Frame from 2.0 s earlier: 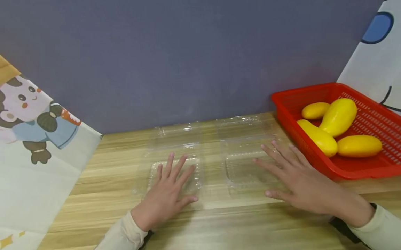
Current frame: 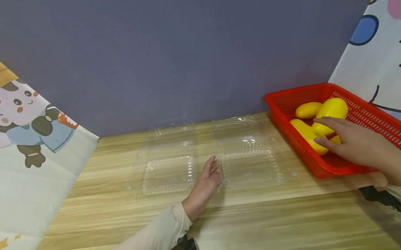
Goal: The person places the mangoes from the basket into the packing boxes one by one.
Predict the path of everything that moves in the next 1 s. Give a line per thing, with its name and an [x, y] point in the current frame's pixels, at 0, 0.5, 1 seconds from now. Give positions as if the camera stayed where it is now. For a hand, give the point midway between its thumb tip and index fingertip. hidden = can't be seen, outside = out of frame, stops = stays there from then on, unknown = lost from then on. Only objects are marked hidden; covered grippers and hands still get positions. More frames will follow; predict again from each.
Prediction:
right hand: [320, 132] [315, 138] [320, 144]

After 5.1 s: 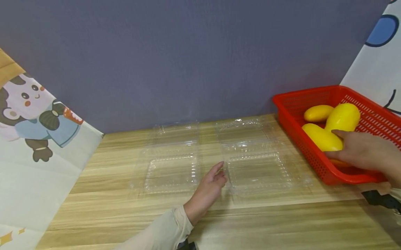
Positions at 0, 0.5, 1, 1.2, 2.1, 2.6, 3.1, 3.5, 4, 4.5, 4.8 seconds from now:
large yellow mango: [323, 140] [324, 135] [325, 136] [326, 136] [327, 132] [319, 133] [311, 143] [287, 153] [268, 164] [254, 170] [249, 171]
left hand: [227, 170] [228, 171] [226, 166] [227, 166] [223, 165] [223, 163] [224, 168] stops
right hand: [337, 147] [337, 137] [338, 137] [338, 137] [339, 133] [330, 136] [319, 146] [292, 157] [273, 167] [259, 173] [255, 173]

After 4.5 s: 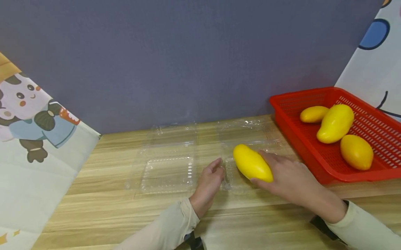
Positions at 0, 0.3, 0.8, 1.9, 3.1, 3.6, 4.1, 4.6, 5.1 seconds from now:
large yellow mango: [253, 165] [247, 166] [242, 166] [234, 162] [236, 164] [235, 163] [235, 164] [237, 163] [238, 162]
right hand: [257, 167] [253, 168] [248, 168] [240, 162] [241, 158] [239, 159] [237, 160] unknown

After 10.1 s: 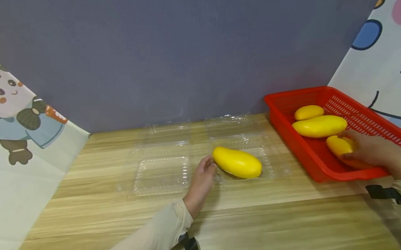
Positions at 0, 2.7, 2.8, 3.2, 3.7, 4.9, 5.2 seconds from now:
orange-yellow mango: hidden hidden hidden hidden [338, 138] [326, 135] [321, 137]

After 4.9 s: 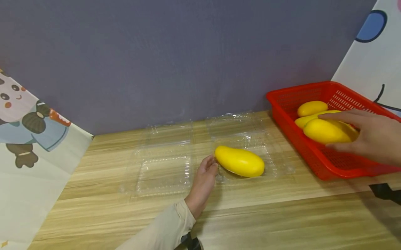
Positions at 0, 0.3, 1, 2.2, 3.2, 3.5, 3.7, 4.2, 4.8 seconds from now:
orange-yellow mango: [330, 132] [325, 134] [308, 138] [260, 146] [257, 148] [257, 148] [258, 148] [259, 149] [260, 152]
right hand: [330, 133] [323, 137] [310, 142] [259, 149] [256, 148] [257, 148] [257, 148] [257, 148] [260, 151]

